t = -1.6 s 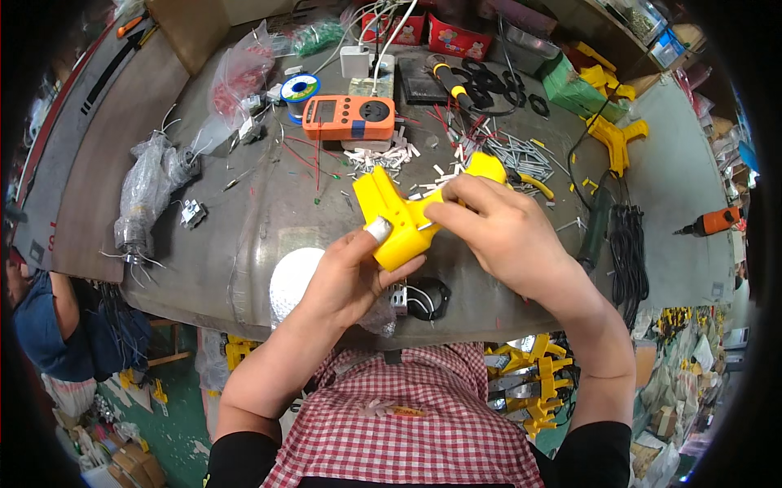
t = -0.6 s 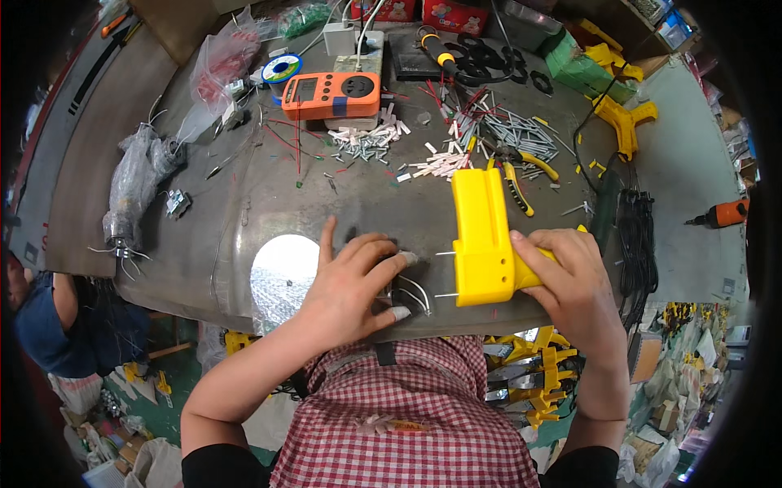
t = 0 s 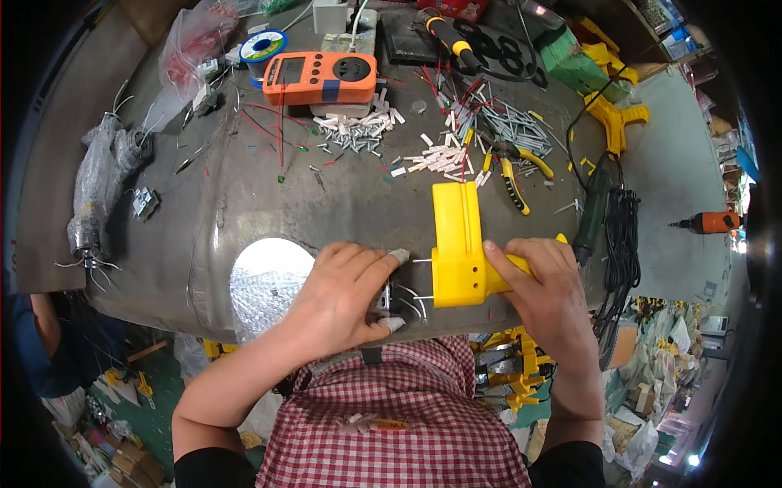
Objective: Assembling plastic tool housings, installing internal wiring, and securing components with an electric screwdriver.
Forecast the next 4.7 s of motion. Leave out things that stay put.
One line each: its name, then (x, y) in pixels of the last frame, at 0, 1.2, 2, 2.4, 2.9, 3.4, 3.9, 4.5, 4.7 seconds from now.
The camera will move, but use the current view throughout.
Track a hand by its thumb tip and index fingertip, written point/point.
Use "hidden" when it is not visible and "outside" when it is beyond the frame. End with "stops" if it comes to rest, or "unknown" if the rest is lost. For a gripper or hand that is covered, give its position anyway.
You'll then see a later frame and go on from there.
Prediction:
yellow plastic handle housing: (470, 261) (442, 286) stops
bubble-wrapped round heating plate: (291, 288) (292, 290) (295, 288) (293, 287) (293, 288) (296, 284) (296, 285) (292, 276) (294, 271)
dark green electric screwdriver: (593, 213) (627, 229) (559, 274) (556, 277) (553, 277) (549, 278) (549, 274) (558, 283) (550, 299)
right hand: (508, 291)/(482, 251) (658, 232)/(635, 203) (604, 262)/(588, 234) (603, 268)/(587, 240) (599, 265)/(584, 238) (594, 267)/(582, 243) (594, 259)/(579, 237) (607, 267)/(590, 242) (605, 285)/(588, 255)

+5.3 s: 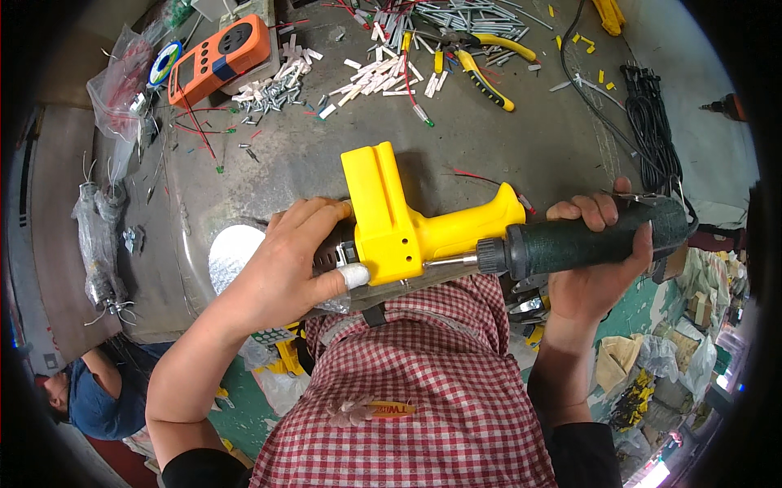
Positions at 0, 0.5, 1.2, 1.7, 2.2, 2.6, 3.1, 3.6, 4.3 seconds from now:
yellow plastic handle housing: (401, 229) (397, 232) (397, 231) (400, 228) (416, 217) (395, 238) (358, 229) stops
bubble-wrapped round heating plate: (254, 261) (255, 267) (257, 271) (260, 269) (267, 265) (244, 274) (264, 260) stops
dark green electric screwdriver: (574, 243) (563, 232) (559, 232) (563, 230) (624, 100) (617, 83) stops
sheet of round green stickers: (276, 333) (276, 333) (276, 333) (276, 333) (276, 333) (276, 333) (276, 333) (261, 324) (254, 335)
left hand: (358, 279)/(350, 214) (359, 272)/(354, 210) (369, 258)/(355, 206) (373, 252)/(358, 201) (342, 280)/(339, 215) (311, 293)/(308, 228) (255, 333)/(242, 318) (278, 329)/(268, 318) (247, 340)/(237, 330)
right hand: (646, 227)/(620, 176) (629, 218)/(608, 179) (627, 223)/(608, 187) (630, 214)/(609, 182) (627, 67)/(639, 66) (508, 173)/(508, 147) (313, 331)/(294, 321) (271, 331)/(270, 324) (365, 190)/(365, 181)

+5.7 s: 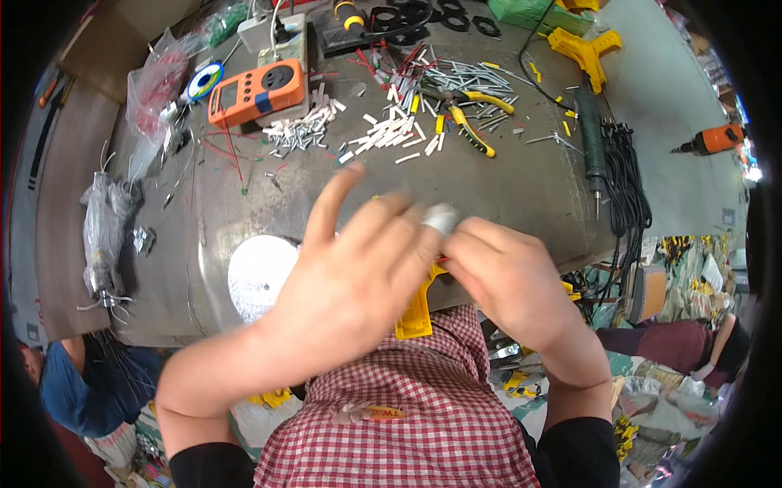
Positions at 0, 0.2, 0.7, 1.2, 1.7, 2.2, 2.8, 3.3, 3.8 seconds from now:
yellow plastic handle housing: (417, 299) (418, 268) (401, 280) (401, 280) (401, 280) (401, 280) (409, 284) (390, 290) (422, 260)
indicator light with red and black wires: (442, 260) (448, 278) (467, 252) (452, 268) (451, 262) (441, 249) (404, 288) (374, 318) hidden
left hand: (391, 279)/(422, 240) (340, 288)/(358, 272) (392, 278)/(385, 263) (385, 278)/(383, 261) (385, 280)/(383, 262) (397, 292)/(371, 238) (395, 296)/(380, 256) (369, 287)/(364, 250) (391, 266)/(379, 231)
right hand: (466, 252)/(453, 238) (481, 262)/(487, 256) (439, 267)/(440, 255) (436, 271)/(433, 258) (436, 259)/(431, 249) (443, 253)/(428, 236) (468, 283)/(464, 277) (451, 279)/(444, 277) (466, 232)/(460, 224)

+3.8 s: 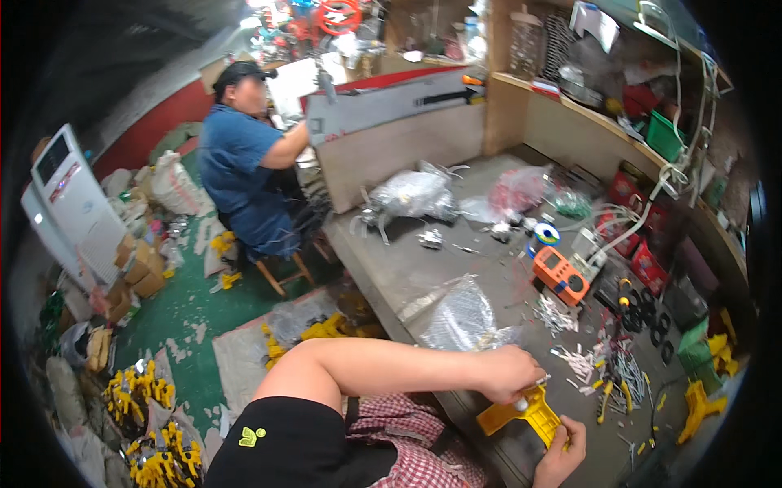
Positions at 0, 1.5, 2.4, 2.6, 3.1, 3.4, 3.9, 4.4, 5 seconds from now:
yellow plastic handle housing: (533, 412) (522, 399) stops
left hand: (515, 402)/(532, 382) (522, 385)/(535, 358) (520, 376)/(530, 366) (524, 374)/(528, 368) (528, 370)/(531, 365) (528, 370)/(532, 366) (527, 372)/(529, 365) (525, 356)/(544, 347) (520, 361)/(528, 352)
right hand: (561, 421)/(563, 415) (517, 403)/(527, 397) (535, 394)/(539, 392) (537, 385)/(542, 386) (528, 381)/(532, 384) (528, 382)/(532, 386) (524, 384)/(531, 387) (526, 380)/(528, 383) (526, 377)/(532, 376)

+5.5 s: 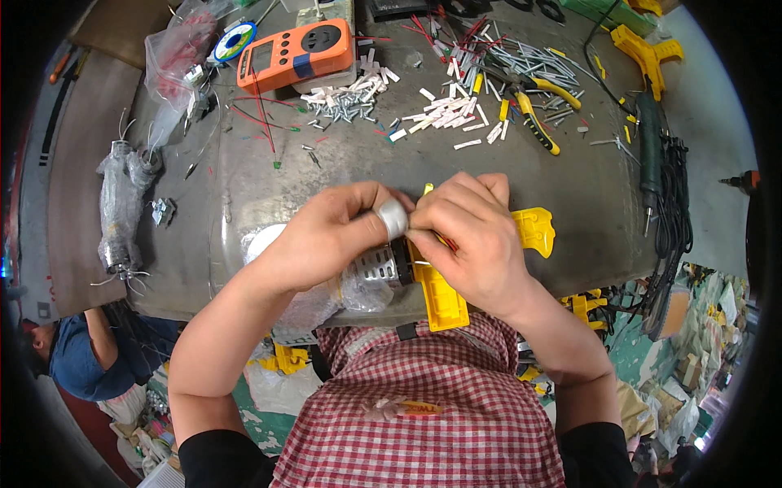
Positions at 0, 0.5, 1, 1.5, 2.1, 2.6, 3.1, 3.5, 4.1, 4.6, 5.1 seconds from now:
indicator light with red and black wires: (445, 243) (446, 247) (456, 236) (454, 261) (443, 247) (450, 246) (445, 243) hidden hidden hidden (475, 272)
black power cord: (673, 199) (673, 199) (673, 199) (673, 199) (673, 199) (673, 199) (673, 199) (673, 199) (712, 232) (666, 173) (638, 177)
small white insulating sleeve: hidden hidden hidden (410, 128) (358, 216) (368, 220) (398, 225) (402, 225) (396, 221) stops
left hand: (392, 240)/(393, 212) (385, 241)/(381, 214) (385, 224)/(388, 213) (387, 140)/(403, 113) (358, 222)/(336, 174) (369, 229)/(343, 172) (378, 233)/(379, 192) (325, 241)/(343, 212) (491, 347)/(501, 221) (497, 240)/(527, 214) (438, 157)/(452, 134)
right hand: (413, 231)/(421, 224) (416, 234)/(428, 227) (418, 235)/(433, 232) (412, 257)/(419, 237) (409, 240)/(417, 236) (412, 240)/(418, 235) (414, 247)/(419, 233) (411, 241)/(418, 219) (720, 233)/(711, 206) (581, 194)/(595, 149) (499, 177)/(492, 163)

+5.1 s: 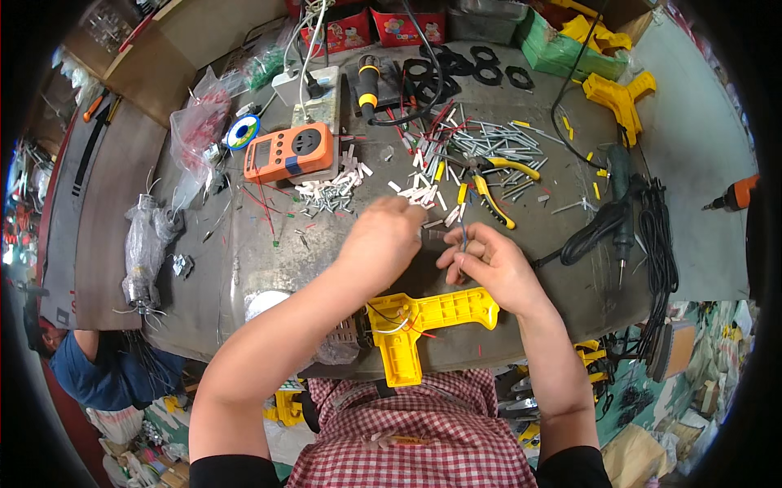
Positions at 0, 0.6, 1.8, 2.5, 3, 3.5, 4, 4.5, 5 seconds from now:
black power cord: (589, 235) (577, 232) (570, 232) (558, 241) (550, 247) (531, 249) stops
small white insulating sleeve: hidden (389, 269) (423, 275) (415, 291) (407, 319) (404, 311) (401, 303) (398, 294) (399, 288)
left hand: (405, 238)/(416, 218) (386, 279)/(388, 264) (405, 288)/(402, 269) (377, 303)/(380, 294) (384, 344)/(384, 329) (351, 311)/(352, 294) (359, 306)/(359, 293) (370, 317)/(366, 273) (368, 312)/(355, 282)
right hand: (457, 253)/(450, 241) (447, 281)/(457, 274) (439, 289)/(428, 257) (445, 282)/(436, 272) (420, 318)/(419, 307) (377, 327)/(383, 317) (380, 315)/(390, 310) (395, 300)/(396, 288) (405, 290)/(402, 283)

